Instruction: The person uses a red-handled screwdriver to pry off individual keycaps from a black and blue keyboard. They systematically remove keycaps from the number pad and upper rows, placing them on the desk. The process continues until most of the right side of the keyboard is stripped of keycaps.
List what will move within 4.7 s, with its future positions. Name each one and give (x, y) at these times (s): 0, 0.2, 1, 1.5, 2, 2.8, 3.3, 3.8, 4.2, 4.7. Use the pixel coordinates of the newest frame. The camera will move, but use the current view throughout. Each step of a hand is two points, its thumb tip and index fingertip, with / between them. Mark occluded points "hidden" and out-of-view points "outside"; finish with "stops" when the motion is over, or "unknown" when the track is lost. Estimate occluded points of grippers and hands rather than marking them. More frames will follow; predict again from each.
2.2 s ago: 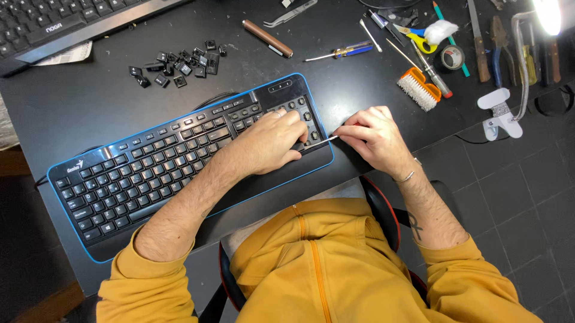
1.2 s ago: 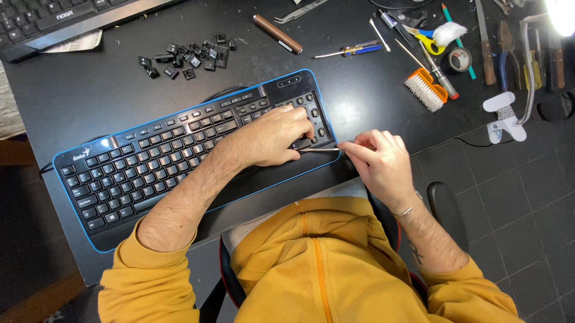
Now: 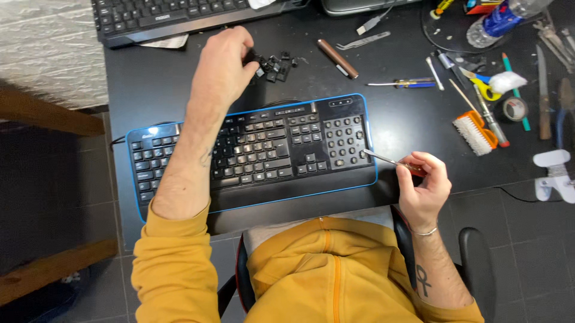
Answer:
red-handled screwdriver: (397, 163) (394, 165) (389, 162) (359, 164) (357, 161) (344, 151) (344, 161) (346, 163) (347, 164) (366, 182)
black keycap: hidden hidden hidden hidden hidden (313, 128) (316, 127) (317, 126) (312, 120) (258, 63)
left hand: (254, 65)/(250, 51) (250, 69)/(252, 57) (291, 132)/(305, 115) (313, 136)/(320, 133) (312, 138)/(317, 134) (312, 138)/(316, 137) (308, 129)/(317, 125) (309, 131)/(319, 125) (309, 127)/(318, 120) (247, 69)/(262, 62)
right hand: (401, 165)/(415, 155) (397, 166)/(411, 155) (390, 163)/(396, 156) (366, 172)/(365, 171) (363, 167)/(363, 162) (347, 158)/(349, 157) (348, 171)/(351, 168) (347, 170)/(351, 165) (352, 172)/(356, 166) (365, 176)/(372, 166)

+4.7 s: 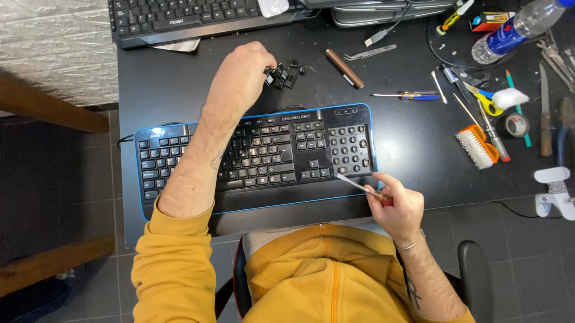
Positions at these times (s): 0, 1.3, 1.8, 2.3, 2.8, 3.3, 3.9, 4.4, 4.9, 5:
red-handled screwdriver: (369, 191) (366, 189) (379, 191) (381, 192) (384, 167) (384, 167) (389, 161) (360, 163) (355, 158) (353, 161)
left hand: (257, 76)/(272, 70) (312, 143)/(322, 108) (332, 145)/(343, 119) (331, 140)/(333, 114) (326, 143)/(337, 127) (331, 144)/(332, 110) (320, 142)/(323, 127) (319, 147)/(322, 133) (316, 144)/(322, 132) (312, 138)/(322, 131)
right hand: (369, 185)/(376, 175) (369, 190)/(369, 167) (378, 192)/(380, 171) (376, 192)/(380, 174) (386, 176)/(394, 161) (384, 173)/(391, 162) (389, 171)/(402, 163) (370, 169)/(367, 166) (362, 166)/(358, 157) (362, 173)/(358, 161)

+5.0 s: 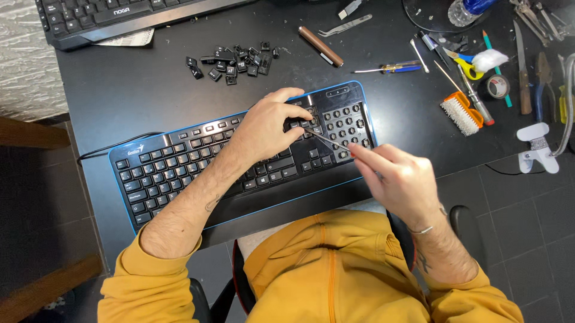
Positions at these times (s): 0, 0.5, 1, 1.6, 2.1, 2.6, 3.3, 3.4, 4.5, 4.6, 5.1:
red-handled screwdriver: (347, 150) (336, 155) (343, 158) (344, 161) (364, 162) (348, 162) (341, 156) (341, 158) (337, 161) (337, 161) (351, 162)
black keycap: (305, 125) (306, 125) (298, 111) (247, 75) hidden hidden hidden hidden hidden hidden hidden
black keycap: hidden hidden hidden hidden hidden (296, 129) (296, 129) (296, 129) (297, 128) (298, 128) (257, 80)
left hand: (300, 130)/(309, 120) (300, 131)/(312, 122) (305, 120)/(300, 108) (241, 83)/(249, 79) (297, 134)/(304, 129) (298, 139)/(303, 127) (296, 138)/(304, 128) (294, 135)/(304, 126) (293, 137)/(305, 124) (293, 135)/(305, 124) (262, 91)/(263, 75)
right hand: (358, 161)/(352, 149) (349, 173)/(341, 157) (350, 174)/(346, 156) (351, 174)/(346, 159) (378, 173)/(375, 165) (362, 167)/(357, 161) (354, 163)/(347, 156) (353, 166)/(348, 155) (347, 171)/(348, 165) (345, 170)/(346, 164) (359, 170)/(358, 160)

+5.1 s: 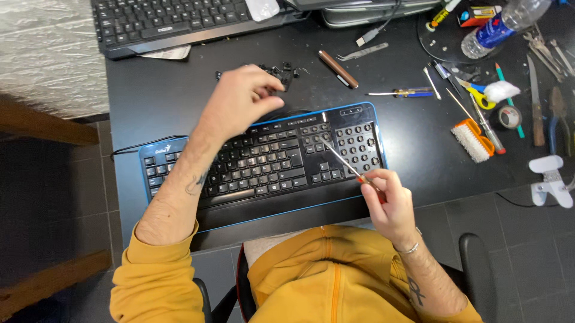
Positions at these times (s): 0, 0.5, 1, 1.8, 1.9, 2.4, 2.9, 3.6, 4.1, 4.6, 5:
red-handled screwdriver: (359, 177) (363, 174) (403, 178) (377, 175) (375, 173) (371, 160) (370, 152) (368, 185) (364, 189) (387, 178) (381, 170)
black keycap: (278, 94) (241, 90) (246, 97) stops
left hand: (281, 104)/(283, 90) (237, 100)/(246, 89) (304, 142)/(315, 131) (323, 158)/(330, 152) (323, 158)/(330, 151) (323, 153)/(330, 147) (323, 153)/(332, 137) (325, 152)/(329, 138) (327, 154)/(330, 142) (330, 150)/(335, 135) (331, 149)/(337, 136)
right hand: (367, 185)/(367, 176) (373, 184)/(376, 173) (402, 181)/(409, 174) (387, 179)/(394, 174) (385, 176)/(393, 172) (376, 163)/(384, 154) (375, 151)/(380, 142) (374, 197)/(376, 188) (370, 201)/(373, 193) (389, 185)/(392, 177) (385, 170)/(387, 163)

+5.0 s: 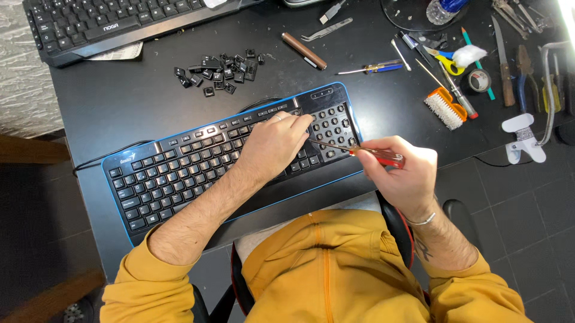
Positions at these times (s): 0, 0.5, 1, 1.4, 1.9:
red-handled screwdriver: (356, 151) (349, 142) (347, 139) (346, 138) (351, 148)
right hand: (360, 150)/(361, 142) (354, 139)/(356, 134) (351, 138)/(353, 133) (348, 140)/(349, 135) (355, 156)/(363, 146)

